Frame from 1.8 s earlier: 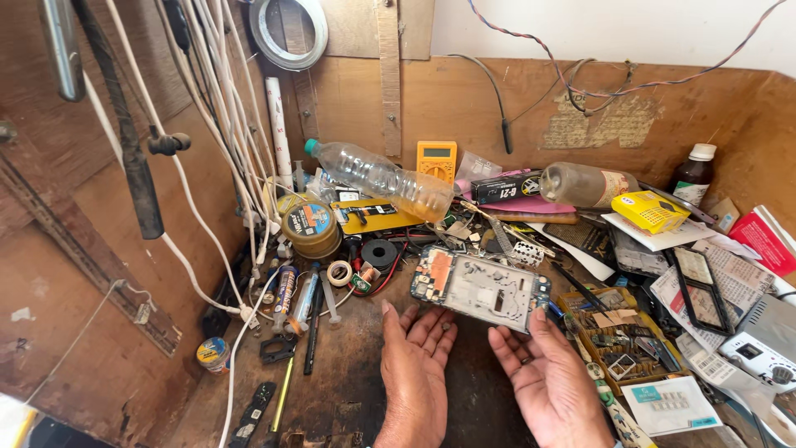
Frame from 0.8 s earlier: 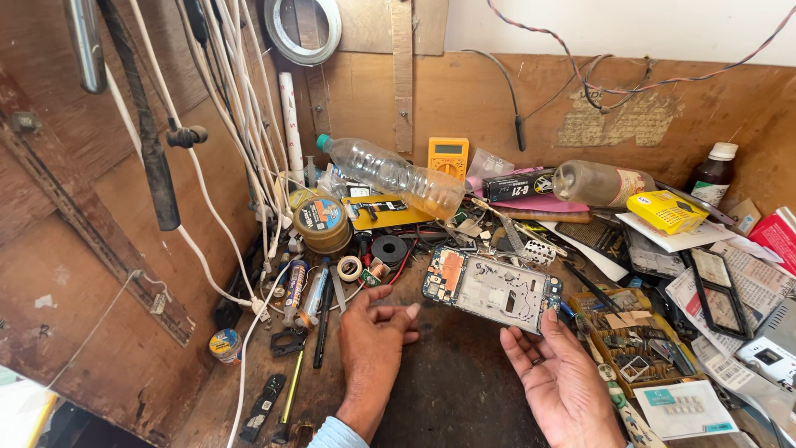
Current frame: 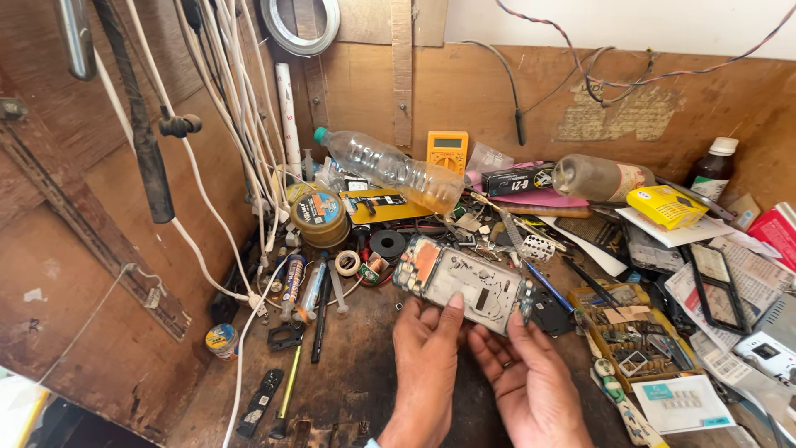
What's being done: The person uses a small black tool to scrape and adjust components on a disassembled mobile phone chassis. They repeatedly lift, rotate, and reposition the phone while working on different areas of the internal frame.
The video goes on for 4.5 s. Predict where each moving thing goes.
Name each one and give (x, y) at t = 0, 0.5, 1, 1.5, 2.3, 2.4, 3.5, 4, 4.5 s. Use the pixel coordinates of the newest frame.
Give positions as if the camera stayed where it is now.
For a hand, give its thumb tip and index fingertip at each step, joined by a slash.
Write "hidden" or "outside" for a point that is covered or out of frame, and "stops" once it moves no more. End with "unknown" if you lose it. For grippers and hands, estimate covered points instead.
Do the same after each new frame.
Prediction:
disassembled phone chassis: (463, 285) (459, 303) (461, 304) (459, 305) (454, 307) (454, 306) (447, 302) stops
left hand: (453, 300)/(453, 292) (433, 290)/(433, 269) (436, 290)/(431, 265) (436, 291)/(429, 264) (429, 293)/(422, 265) (428, 292)/(422, 265) (422, 290)/(413, 262) stops
right hand: (520, 319)/(505, 312) (534, 317)/(511, 319) (519, 321)/(504, 326) (515, 320)/(500, 324) (507, 318)/(498, 327) (508, 317)/(499, 325) (494, 310)/(489, 317) (486, 314)/(482, 319) (480, 312)/(480, 318)

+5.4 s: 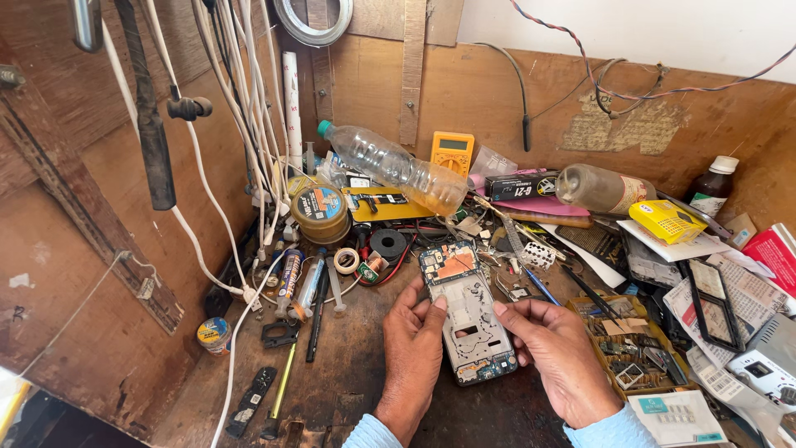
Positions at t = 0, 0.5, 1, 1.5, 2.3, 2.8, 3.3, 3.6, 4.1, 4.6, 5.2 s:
disassembled phone chassis: (468, 312) (466, 314) (451, 302) (446, 301) (449, 304) (451, 306) (453, 306) stops
left hand: (443, 298)/(434, 272) (452, 294)/(441, 284) (465, 273)/(450, 255) (460, 272)/(445, 253) (461, 274)/(448, 258) (465, 276)/(451, 260) (468, 277)/(451, 262) (468, 278)/(454, 265) (472, 292)/(455, 274) stops
right hand: (499, 308)/(500, 320) (493, 301)/(493, 316) (476, 288)/(479, 302) (503, 312)/(495, 320) (499, 321)/(494, 329) (494, 318)/(493, 331) (495, 318)/(490, 326) (494, 317)/(489, 327) (491, 317)/(487, 327) (489, 315)/(487, 328) (493, 311)/(487, 321)

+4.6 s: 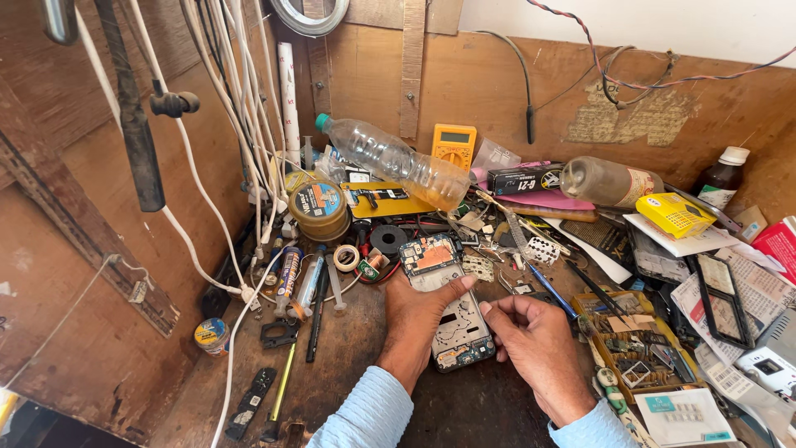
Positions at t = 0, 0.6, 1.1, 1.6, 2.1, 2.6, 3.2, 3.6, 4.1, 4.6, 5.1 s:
right hand: (484, 306)/(482, 319) (488, 301)/(482, 312) (487, 302)/(484, 313) (494, 321)/(490, 330) (489, 305)/(485, 315) (482, 296)/(480, 305) (481, 293)/(481, 306) (482, 292)/(481, 304) (481, 290)/(481, 303) (478, 285)/(483, 303) (474, 276)/(481, 292)

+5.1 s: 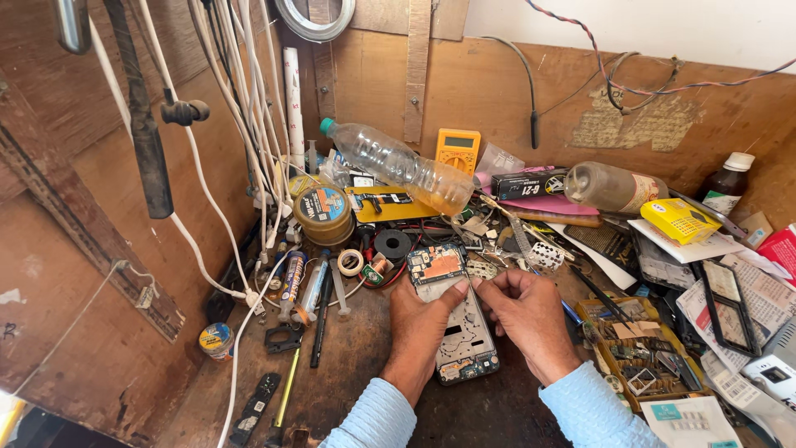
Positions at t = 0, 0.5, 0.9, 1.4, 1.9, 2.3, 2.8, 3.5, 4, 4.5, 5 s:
disassembled phone chassis: (453, 314) (452, 314) (452, 314) (452, 315) (453, 315) (453, 316) (452, 315) (442, 313) (429, 321) (413, 318) (407, 319)
left hand: (464, 284)/(451, 271) (465, 285)/(452, 271) (466, 286)/(451, 271) (465, 288)/(451, 271) (467, 289)/(451, 270) (466, 289)/(453, 272) (466, 289)/(452, 273) (465, 279)/(420, 267) (452, 327)/(420, 268) (444, 347)/(417, 267) (432, 351)/(435, 299)
right hand: (477, 281)/(484, 297) (476, 275)/(481, 292) (474, 273)/(481, 291) (474, 274)/(480, 293) (475, 275)/(481, 293) (476, 276)/(481, 294) (489, 302)/(488, 318) (467, 324)/(462, 341) (456, 338)/(449, 358) (485, 323)/(480, 328) (459, 296)/(469, 301)

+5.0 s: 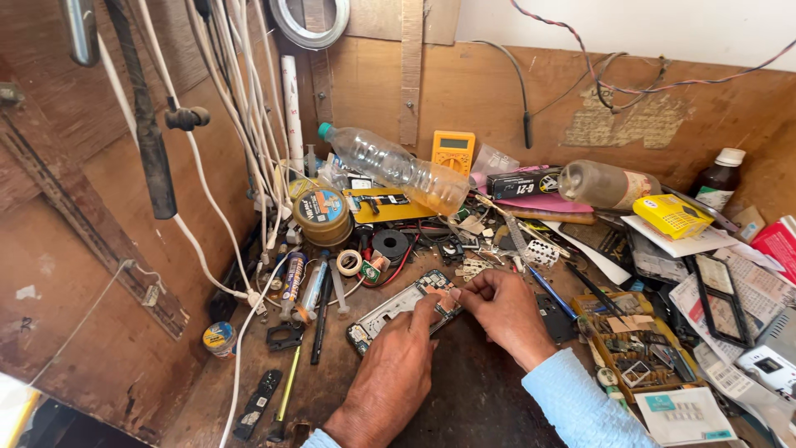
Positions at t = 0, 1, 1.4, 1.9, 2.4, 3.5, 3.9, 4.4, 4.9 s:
left hand: (430, 347)/(432, 296) (433, 341)/(435, 303) (439, 308)/(439, 277) (452, 307)/(447, 270) (455, 311)/(444, 270) (445, 303)/(439, 266) (427, 312)/(434, 277) (427, 327)/(439, 298) (425, 340)/(441, 306)

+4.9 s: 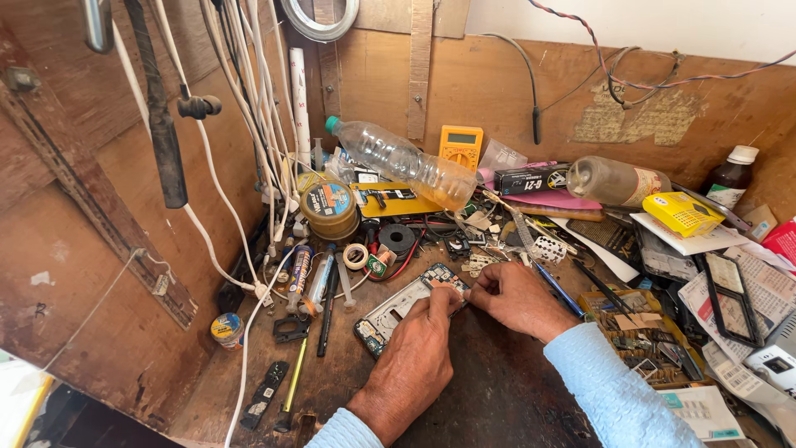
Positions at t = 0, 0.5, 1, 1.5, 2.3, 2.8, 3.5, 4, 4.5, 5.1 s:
thin black tweezers: (602, 287) (602, 287) (602, 287) (602, 287) (602, 287) (602, 287) (602, 287) (602, 287) (580, 287) (557, 286)
left hand: (433, 334)/(450, 300) (432, 356)/(453, 308) (439, 348)/(457, 311) (434, 352)/(454, 305) (438, 348)/(458, 304) (440, 344)/(463, 302) (438, 348)/(463, 294) (432, 340)/(460, 293) (428, 329)/(456, 289) (431, 332)/(459, 285)
right hand: (472, 297)/(482, 297) (470, 296)/(481, 297) (481, 281)/(485, 292) (477, 292)/(483, 297) (472, 291)/(483, 295) (472, 291)/(485, 295) (564, 260)/(565, 263) (601, 293)/(618, 289) (633, 272)/(637, 268) (537, 279)/(533, 284)

